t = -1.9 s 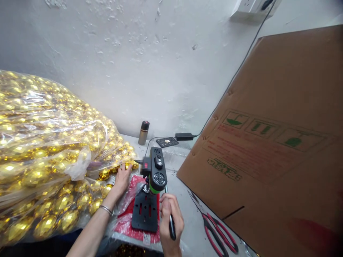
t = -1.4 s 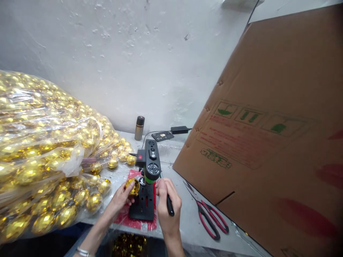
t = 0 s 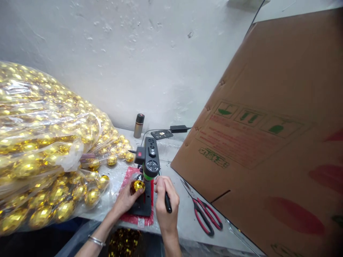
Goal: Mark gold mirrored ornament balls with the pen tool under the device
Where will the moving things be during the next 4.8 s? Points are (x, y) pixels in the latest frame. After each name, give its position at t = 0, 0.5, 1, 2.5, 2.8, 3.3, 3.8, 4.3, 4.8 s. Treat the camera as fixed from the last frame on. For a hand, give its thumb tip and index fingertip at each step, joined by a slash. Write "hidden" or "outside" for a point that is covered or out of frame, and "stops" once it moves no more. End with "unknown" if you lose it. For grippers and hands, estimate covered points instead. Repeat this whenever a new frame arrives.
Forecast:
gold mirrored ball: (138, 186) (143, 193) (142, 191) (141, 189) (140, 192) hidden hidden hidden hidden
gold mirrored ball: (111, 161) (111, 161) (111, 161) (111, 161) (111, 161) (112, 160) (134, 182) (141, 190) (142, 192)
black-handled drill press lever: (167, 201) (167, 202) (164, 211) (158, 214) (171, 203) (165, 209) (169, 203) (167, 206) (164, 213)
left hand: (143, 189)/(139, 182) (144, 198)/(143, 184) (144, 201)/(143, 186) (144, 202)/(144, 189) (143, 207)/(143, 190) (117, 161)/(116, 160) (136, 181)/(134, 178) (143, 197)/(141, 184) (144, 200)/(143, 186)
right hand: (162, 180)/(154, 190) (162, 180)/(154, 190) (160, 189)/(152, 196) (157, 197)/(150, 203) (162, 183)/(155, 190) (160, 188)/(152, 195) (162, 181)/(154, 191) (161, 183)/(153, 190) (160, 191)/(151, 198)

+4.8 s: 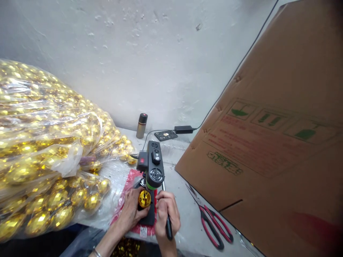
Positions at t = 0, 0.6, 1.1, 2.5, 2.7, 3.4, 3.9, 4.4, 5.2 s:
gold mirrored ball: (95, 167) (95, 167) (95, 167) (95, 166) (102, 167) (139, 198) (145, 199) (145, 197) (144, 196)
black-handled drill press lever: (168, 226) (167, 227) (167, 227) (169, 220) (168, 220) (174, 216) (173, 219) (168, 228) (163, 224)
left hand: (146, 205)/(145, 190) (147, 206)/(145, 191) (147, 206)/(145, 191) (99, 165)/(98, 166) (107, 168)/(106, 165) (142, 199)/(140, 186) (147, 204)/(146, 190) (148, 205)/(146, 194) (148, 206)/(146, 194)
right hand: (164, 201)/(154, 208) (164, 202)/(155, 210) (164, 202)/(155, 209) (162, 196)/(155, 204) (162, 196)/(155, 205) (166, 188)/(158, 200) (165, 191)/(156, 200) (163, 201)/(155, 209) (159, 206)/(152, 211)

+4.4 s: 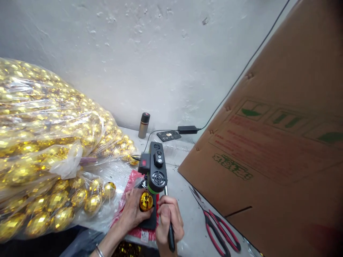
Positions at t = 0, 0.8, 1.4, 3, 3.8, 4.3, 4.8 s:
gold mirrored ball: (146, 201) (145, 199) (139, 230) hidden hidden hidden hidden
gold mirrored ball: (109, 190) (109, 190) (109, 190) hidden (145, 202) stops
black-handled drill press lever: (170, 236) (164, 231) (172, 230) (178, 227) (170, 236) (170, 233) (169, 230)
left hand: (150, 208)/(148, 196) (149, 209)/(148, 196) (132, 208)/(130, 188) unknown
right hand: (165, 206)/(156, 214) (161, 211)/(153, 216) (167, 199)/(157, 208) (169, 195)/(160, 206) (164, 206)/(156, 215) stops

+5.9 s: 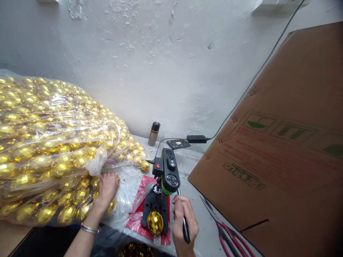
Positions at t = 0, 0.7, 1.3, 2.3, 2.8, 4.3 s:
gold mirrored ball: (115, 181) (141, 183) (155, 201) (157, 205) stops
black-handled drill press lever: (185, 228) (185, 229) (185, 229) (192, 220) (185, 233) (194, 228)
left hand: (114, 178)/(116, 178) (142, 181)/(140, 174) (155, 206)/(153, 195) (157, 213)/(157, 196) (158, 214)/(158, 199) (159, 215)/(158, 199)
right hand: (179, 203)/(171, 209) (179, 203)/(171, 211) (180, 203)/(171, 208) (183, 194)/(175, 204) (179, 207)/(171, 215) (183, 198)/(176, 211)

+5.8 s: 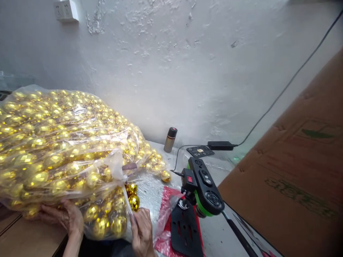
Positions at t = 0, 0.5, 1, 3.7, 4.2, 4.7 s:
gold mirrored ball: hidden hidden hidden (179, 220) (182, 224) (184, 227)
clear plastic bag of gold balls: (72, 156) (84, 148) (85, 153) (104, 152) stops
black-handled drill press lever: (242, 241) (242, 241) (242, 241) (242, 241) outside outside
right hand: (135, 218)/(128, 222) (130, 223)/(125, 217) (129, 251)/(125, 226) unknown

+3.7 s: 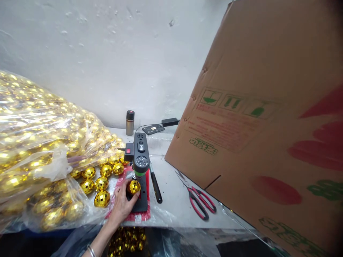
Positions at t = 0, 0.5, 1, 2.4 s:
black-handled drill press lever: (156, 188) (158, 190) (157, 209) (152, 208)
left hand: (136, 191)/(133, 180) (139, 196)/(138, 183) stops

